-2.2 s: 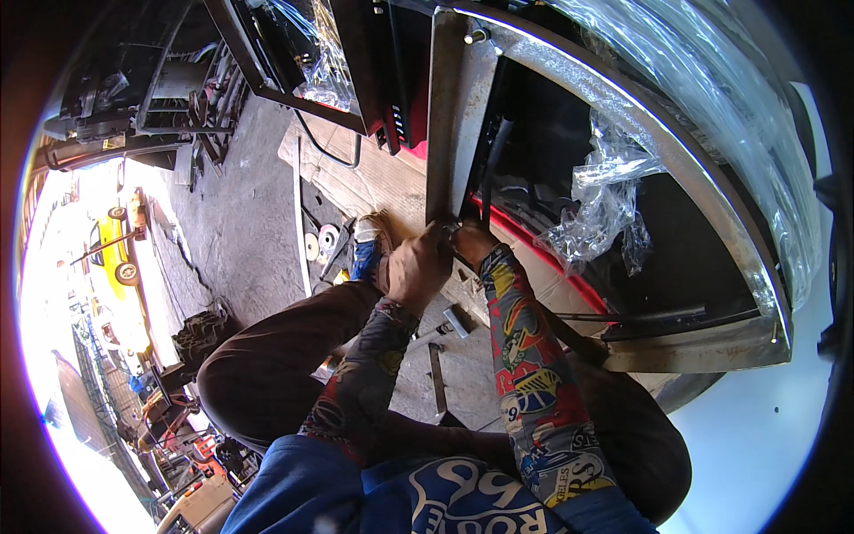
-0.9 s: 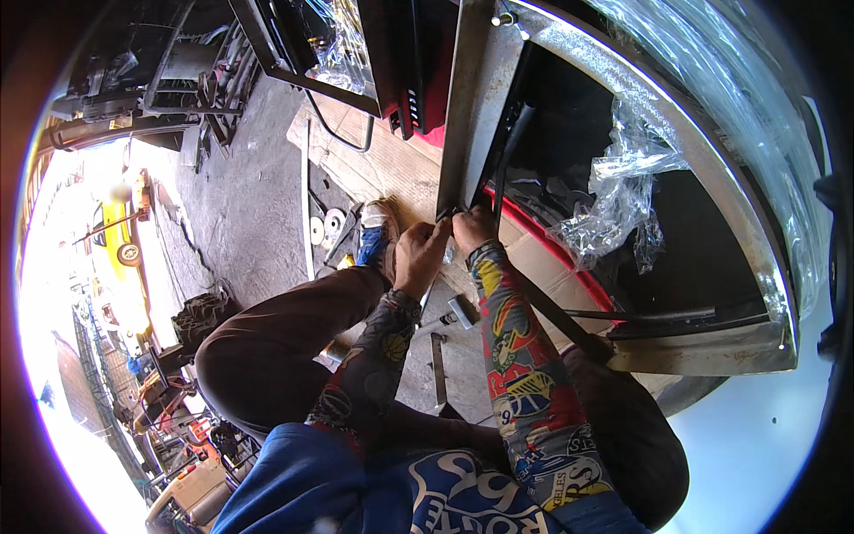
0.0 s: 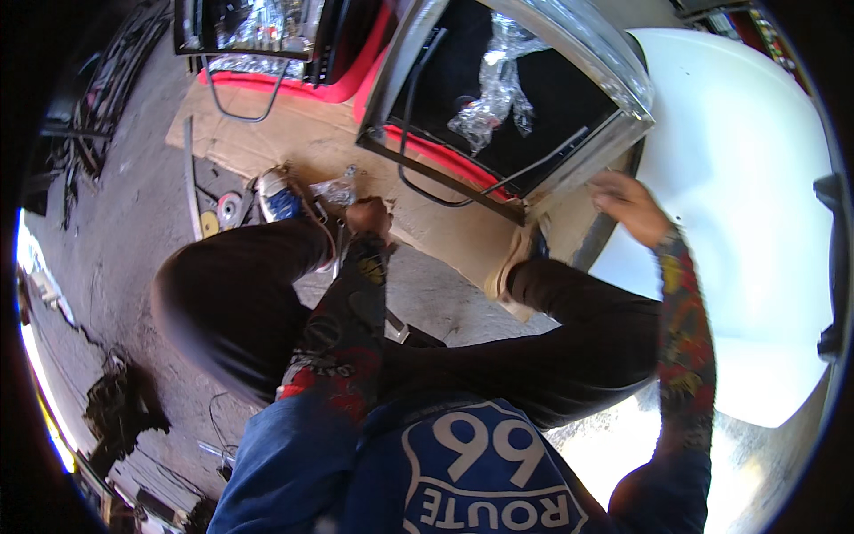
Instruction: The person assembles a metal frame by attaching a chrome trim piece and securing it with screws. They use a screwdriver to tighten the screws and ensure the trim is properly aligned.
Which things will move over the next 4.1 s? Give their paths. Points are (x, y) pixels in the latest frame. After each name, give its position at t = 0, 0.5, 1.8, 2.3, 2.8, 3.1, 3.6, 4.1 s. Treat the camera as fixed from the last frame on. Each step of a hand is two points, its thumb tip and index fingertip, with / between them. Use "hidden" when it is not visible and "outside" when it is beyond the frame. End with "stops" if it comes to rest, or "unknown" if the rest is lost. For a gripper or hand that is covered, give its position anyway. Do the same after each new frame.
left hand: (378, 201)/(379, 203) (336, 220)/(340, 218) (496, 211)/(498, 207) (506, 214)/(508, 211) (501, 221)/(501, 213) (499, 213)/(502, 206) stops
right hand: (596, 193)/(589, 178) (579, 216)/(571, 210) (532, 222)/(516, 224) (528, 226)/(517, 227) (530, 226)/(520, 225) (527, 224)/(518, 220) (531, 211)/(515, 207) (535, 209)/(515, 206)

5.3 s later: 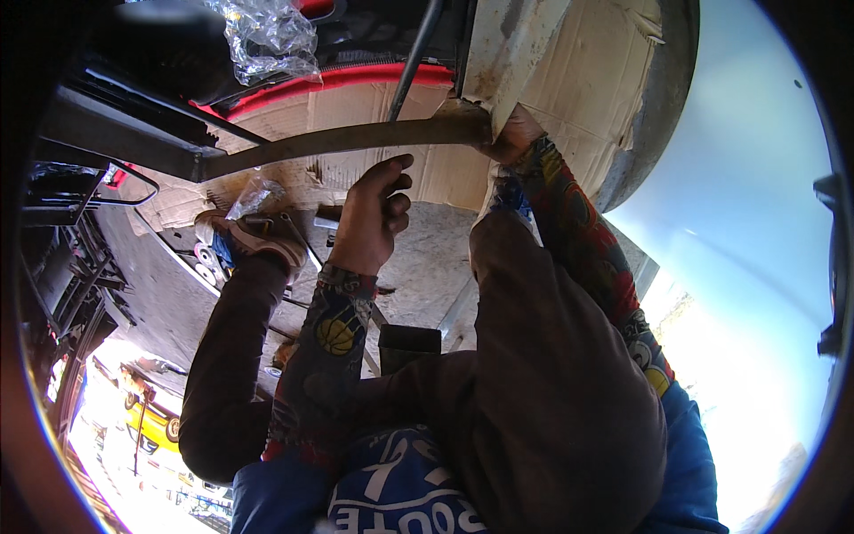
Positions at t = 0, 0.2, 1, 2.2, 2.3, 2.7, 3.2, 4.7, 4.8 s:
left hand: (391, 164)/(409, 163) (393, 147)/(422, 151) (418, 146)/(437, 156) (410, 115)/(411, 120) (409, 113)/(412, 119) (408, 113)/(418, 119) (408, 114)/(411, 120) stops

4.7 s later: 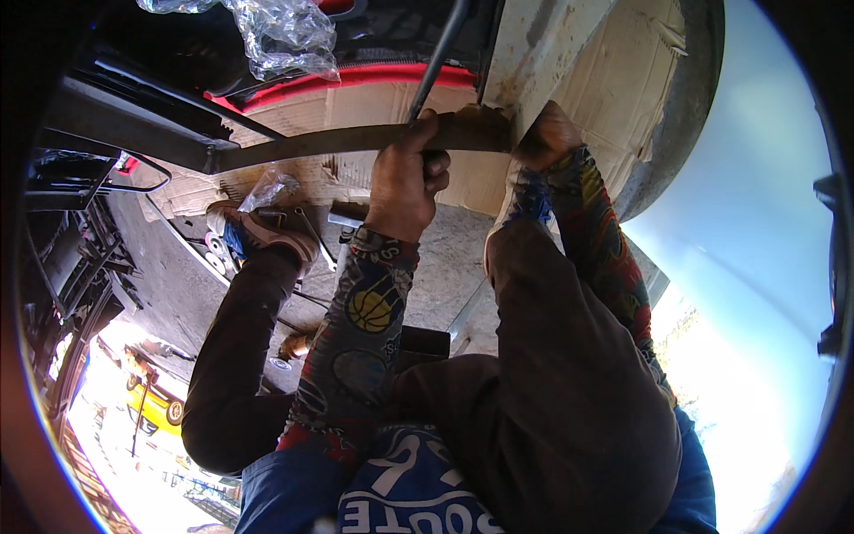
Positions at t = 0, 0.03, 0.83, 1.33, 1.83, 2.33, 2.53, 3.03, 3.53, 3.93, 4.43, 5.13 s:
left hand: (432, 115)/(433, 122) (432, 115)/(433, 122) (431, 112)/(433, 117) (431, 111)/(434, 118) (431, 112)/(435, 118) (437, 127)/(452, 170) (473, 146)/(451, 152) (490, 121)/(466, 114) (487, 121)/(464, 110) (496, 125)/(474, 119) (490, 123)/(484, 137) (455, 199)/(467, 194)
right hand: (524, 89)/(489, 85) (524, 89)/(489, 85) (521, 87)/(487, 81) (523, 87)/(489, 81) (543, 102)/(494, 84) (532, 99)/(492, 90) (529, 104)/(489, 95) (531, 106)/(497, 91) (531, 103)/(496, 89) (532, 103)/(495, 95) (540, 114)/(488, 90) (537, 110)/(491, 88)

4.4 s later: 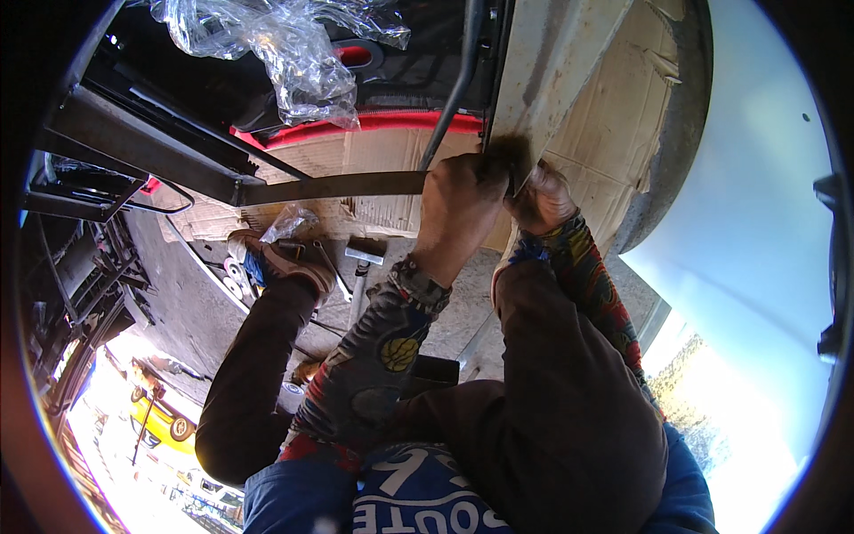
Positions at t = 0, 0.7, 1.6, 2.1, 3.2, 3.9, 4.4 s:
left hand: (495, 172)/(490, 184) (464, 242)/(475, 237) (499, 177)/(493, 167) (505, 179)/(499, 188) (485, 171)/(486, 188) (483, 191)/(482, 184) (481, 177)/(482, 178)

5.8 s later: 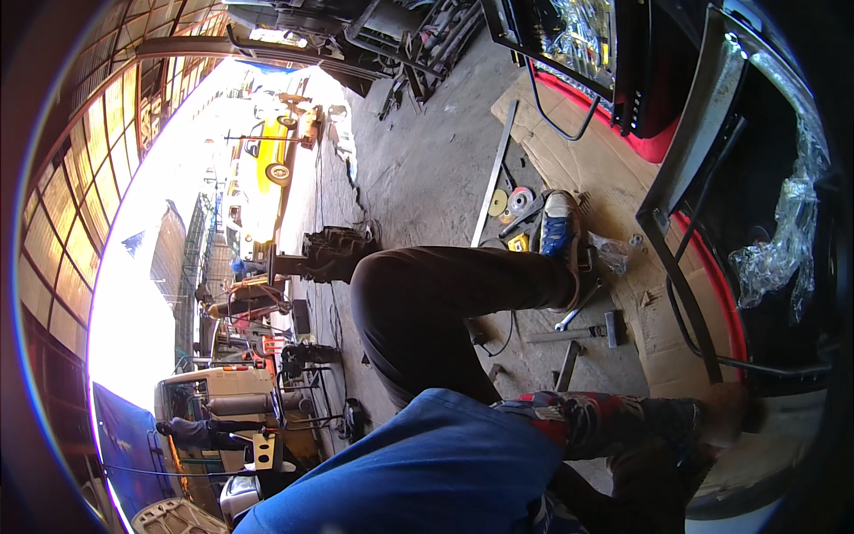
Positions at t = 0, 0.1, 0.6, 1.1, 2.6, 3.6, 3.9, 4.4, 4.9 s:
L-shaped socket wrench: (587, 298) (587, 298) (587, 298) hidden (614, 413) (635, 409) (643, 394) (650, 382) (698, 438)
left hand: (733, 426)/(729, 415) (738, 408)/(735, 393) (662, 349)/(672, 344) (590, 277)/(590, 274) (592, 420)/(594, 403) (592, 414)/(579, 422) (620, 417)/(586, 419) (623, 406)/(630, 396) (657, 478)/(660, 470)
right hand: (741, 405)/(734, 378) (741, 405)/(735, 378) (737, 424)/(734, 392) (739, 436)/(732, 393) (746, 409)/(737, 376) (745, 413)/(731, 384) stops

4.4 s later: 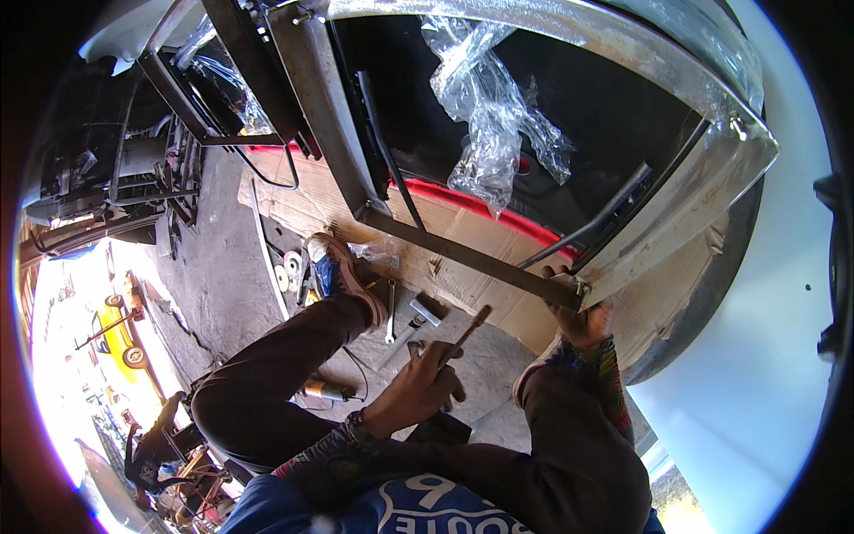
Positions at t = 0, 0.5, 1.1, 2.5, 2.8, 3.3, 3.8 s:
L-shaped socket wrench: (460, 338) (543, 347) (543, 339) (574, 344) (570, 335) (568, 339) (559, 337)
left hand: (455, 373)/(459, 359) (535, 406)/(539, 394) (530, 404)/(523, 395) (545, 362)/(556, 368) (583, 397)/(580, 377) (567, 406)/(571, 391) (551, 408)/(556, 396)

